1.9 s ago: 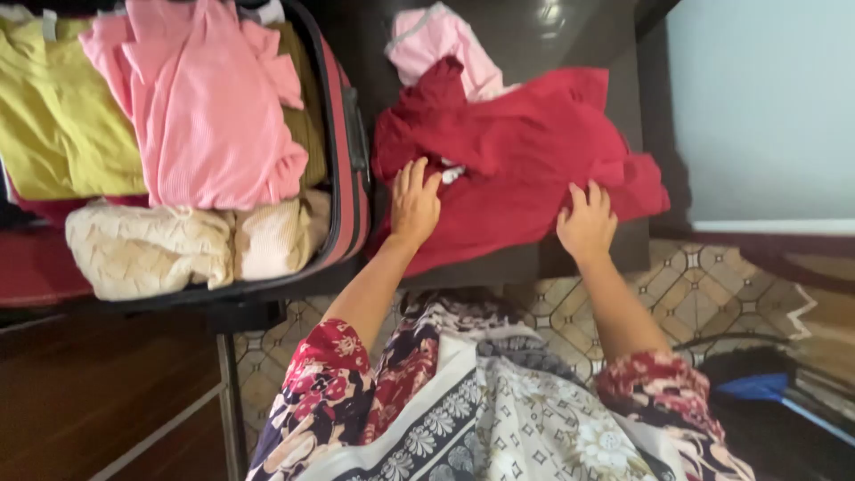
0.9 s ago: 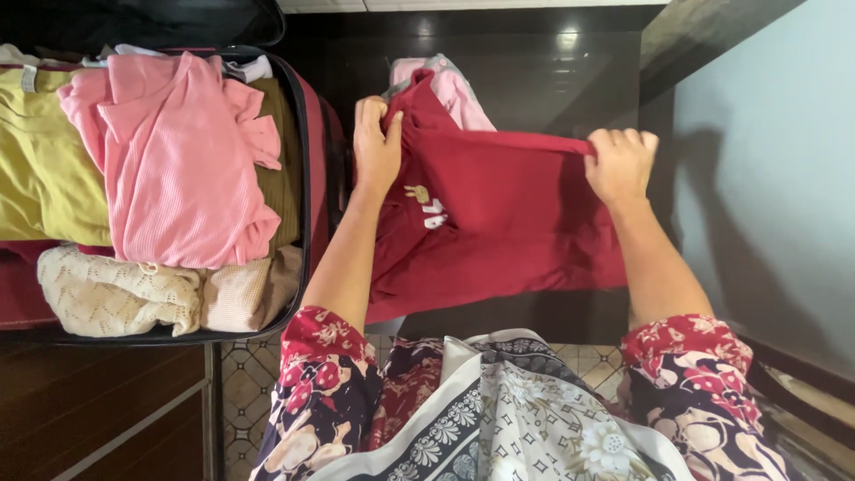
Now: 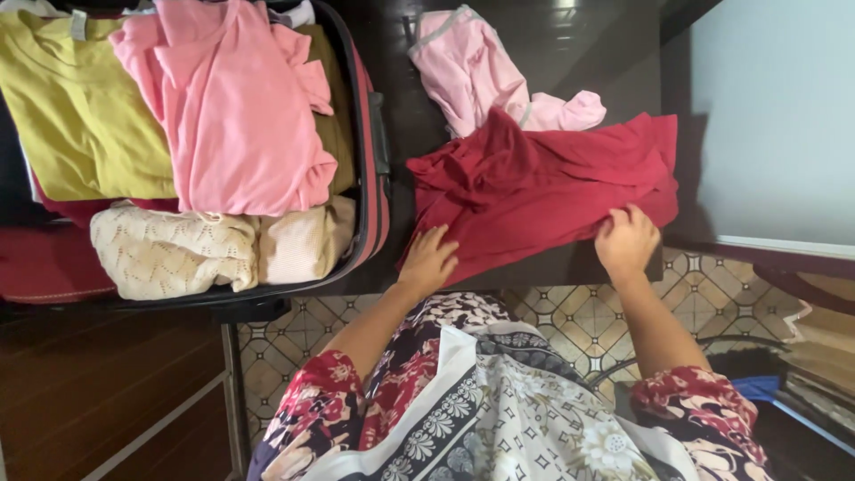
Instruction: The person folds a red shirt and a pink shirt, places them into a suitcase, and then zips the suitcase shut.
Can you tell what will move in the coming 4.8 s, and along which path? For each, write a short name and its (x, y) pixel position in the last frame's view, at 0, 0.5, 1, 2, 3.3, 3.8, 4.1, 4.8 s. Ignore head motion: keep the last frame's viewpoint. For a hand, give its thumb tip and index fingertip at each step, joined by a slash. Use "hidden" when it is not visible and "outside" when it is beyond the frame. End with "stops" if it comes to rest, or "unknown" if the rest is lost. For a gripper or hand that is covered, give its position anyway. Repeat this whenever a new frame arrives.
red shirt with white lettering: (537, 191) (533, 197) (542, 186) (553, 173) (542, 182) (532, 188) (513, 191) (469, 193)
left hand: (456, 261)/(456, 242) (454, 195)/(425, 163) (422, 136)/(424, 127) (445, 199)/(448, 194) (498, 206)/(517, 184) (504, 208)/(515, 183) (499, 204)/(509, 181) (437, 176)/(441, 171)
right hand: (606, 219)/(612, 206) (537, 116)/(540, 104) (596, 114)/(600, 103) (509, 211)/(517, 210) (646, 176)/(674, 179) (619, 190)/(626, 188) (561, 219)/(560, 213) (485, 219)/(497, 183)

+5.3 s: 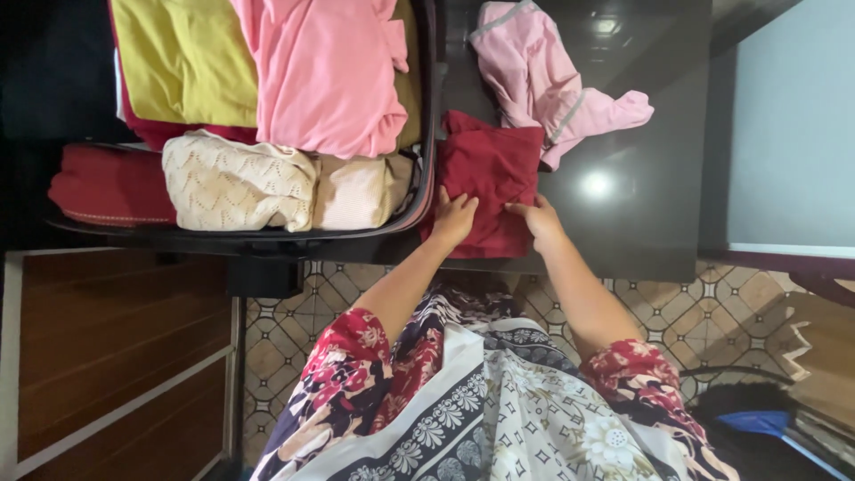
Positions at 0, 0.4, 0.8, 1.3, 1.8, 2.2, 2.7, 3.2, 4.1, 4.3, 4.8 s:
red shirt with white lettering: (489, 180) (480, 180) (485, 150) (278, 149) outside outside outside outside stops
light pink shirt with grey trim: (545, 91) (545, 91) (545, 91) (545, 91) (545, 91) (545, 91) (545, 91) (545, 91) (447, 114) (469, 109) (467, 120)
left hand: (477, 201)/(464, 193) (483, 167)/(488, 173) (485, 139)/(501, 131) (336, 98)/(333, 79) (82, 37)/(96, 17) outside (216, 17)/outside (286, 26)/outside (457, 126)/(471, 102) (424, 124)/(419, 84) (384, 152)/(382, 143)
right hand: (508, 204)/(520, 192) (501, 211)/(510, 188) (544, 171)/(521, 165) (467, 122)/(474, 82) (257, 44)/outside (228, 26)/outside (238, 45)/outside (369, 32)/(358, 20) (490, 165)/(490, 139) (558, 132)/(581, 116) (508, 185)/(504, 170)

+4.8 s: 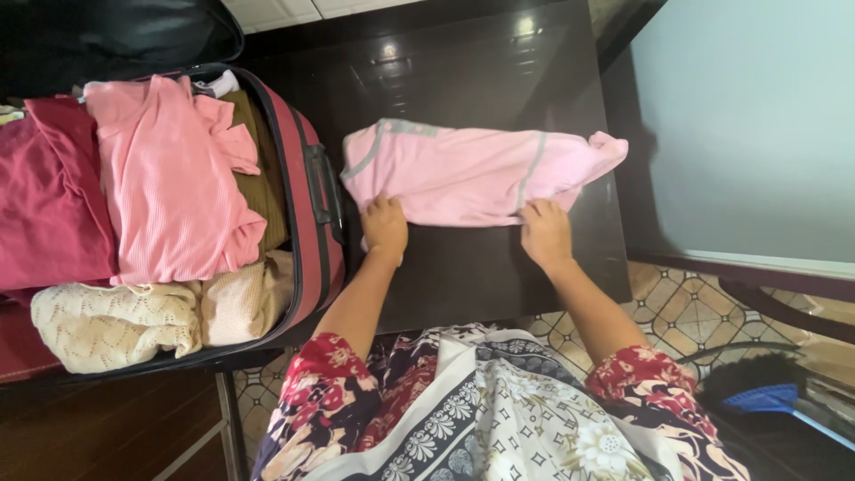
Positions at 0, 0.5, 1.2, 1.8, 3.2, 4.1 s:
light pink shirt with grey trim: (474, 171) (472, 181) (480, 192) (486, 134) (492, 195) (471, 174)
left hand: (397, 213)/(393, 204) (407, 207)/(386, 184) (374, 185)/(381, 182) (435, 246)/(427, 202) (393, 300)/(399, 298) (375, 259)/(368, 261)
right hand: (527, 224)/(520, 211) (494, 235)/(483, 217) (592, 203)/(584, 189) (521, 210)/(512, 180) (643, 239)/(654, 229) (521, 250)/(514, 241)

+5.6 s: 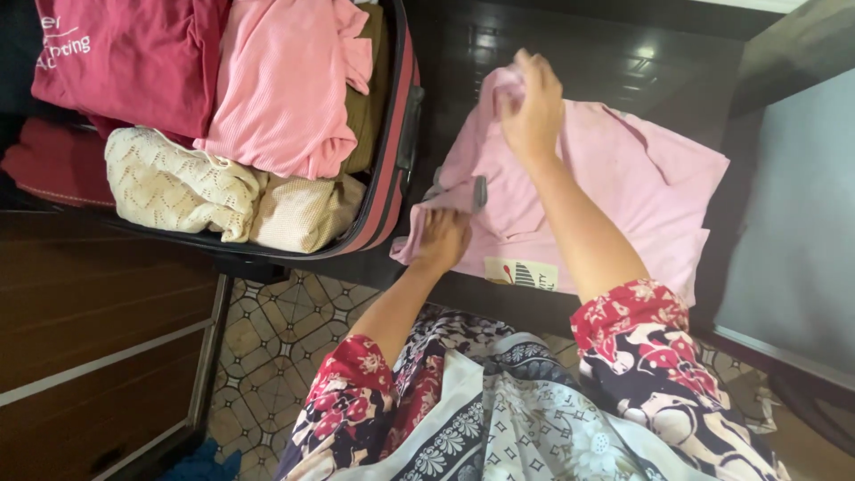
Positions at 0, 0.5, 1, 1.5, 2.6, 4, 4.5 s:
light pink shirt with grey trim: (581, 200) (576, 193) (580, 192) (589, 204) (585, 218) (568, 227) (560, 225)
left hand: (467, 231)/(469, 212) (458, 168)/(463, 152) (450, 208)/(457, 195) (452, 134)/(451, 106) (519, 145)/(528, 127) (447, 200)/(438, 170) (437, 189)/(431, 162)
right hand: (508, 98)/(522, 70) (465, 196)/(487, 169) (494, 216)/(487, 210) (519, 209)/(512, 201) (731, 195)/(731, 189) (474, 254)/(462, 250) (495, 248)/(487, 238)

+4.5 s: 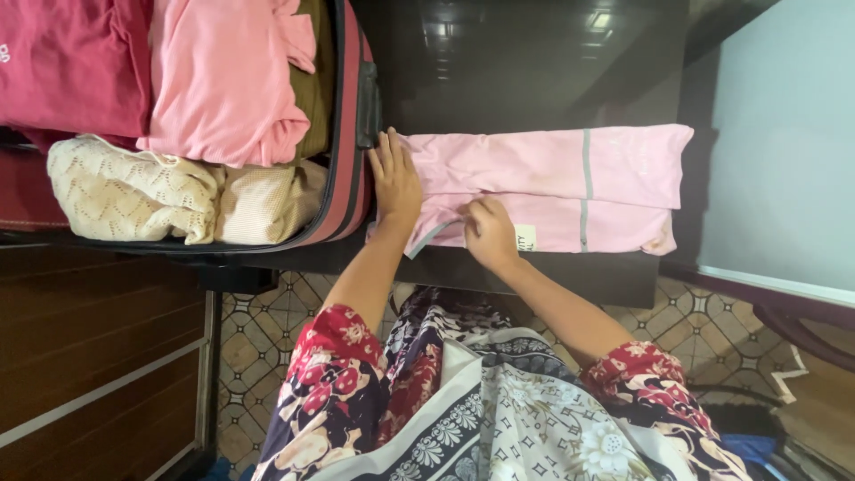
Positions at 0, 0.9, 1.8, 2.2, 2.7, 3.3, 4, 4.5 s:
light pink shirt with grey trim: (534, 190) (548, 181) (591, 171) (567, 183) (574, 173) (532, 144) (530, 147) (414, 113)
left hand: (409, 171)/(400, 144) (463, 179)/(448, 154) (568, 237)/(561, 191) (546, 177)/(536, 155) (552, 152)/(531, 124) (470, 149)/(458, 157) (457, 168)/(453, 157) (260, 148)/(262, 124)
right hand: (472, 221)/(462, 212) (518, 188)/(496, 180) (612, 210)/(633, 181) (635, 171)/(678, 156) (631, 179)/(684, 178) (589, 166)/(591, 159) (533, 173)/(547, 137) (388, 155)/(412, 90)

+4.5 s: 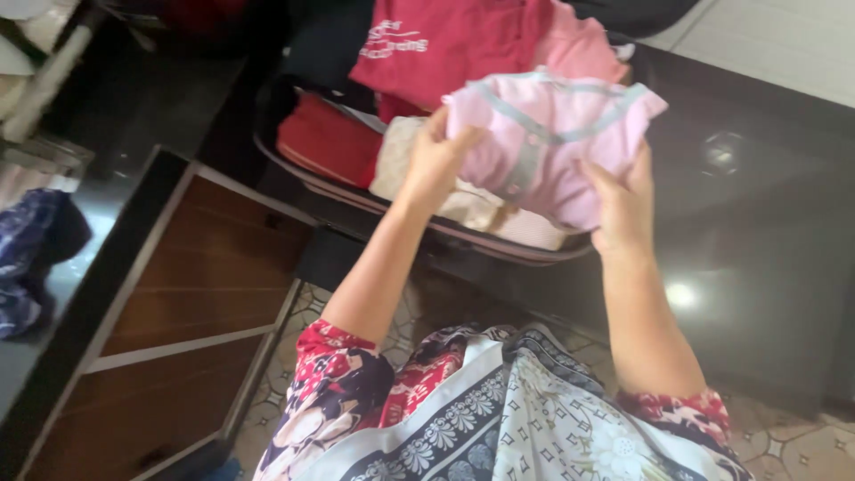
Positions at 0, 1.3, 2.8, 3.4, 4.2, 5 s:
light pink shirt with grey trim: (548, 147) (482, 200) stops
red and black suitcase: (441, 107) (441, 107) (549, 129) (595, 167) (621, 196) (621, 196)
left hand: (478, 130)/(479, 113) (435, 110)/(414, 75) (582, 139)/(573, 97) (647, 187)/(639, 142) (647, 210)/(663, 166) (732, 117)/(758, 93)
right hand: (583, 165)/(619, 120) (582, 170)/(588, 145) (692, 188)/(697, 165) (747, 220)/(755, 199) (713, 188)/(726, 167) (760, 96)/(795, 53)

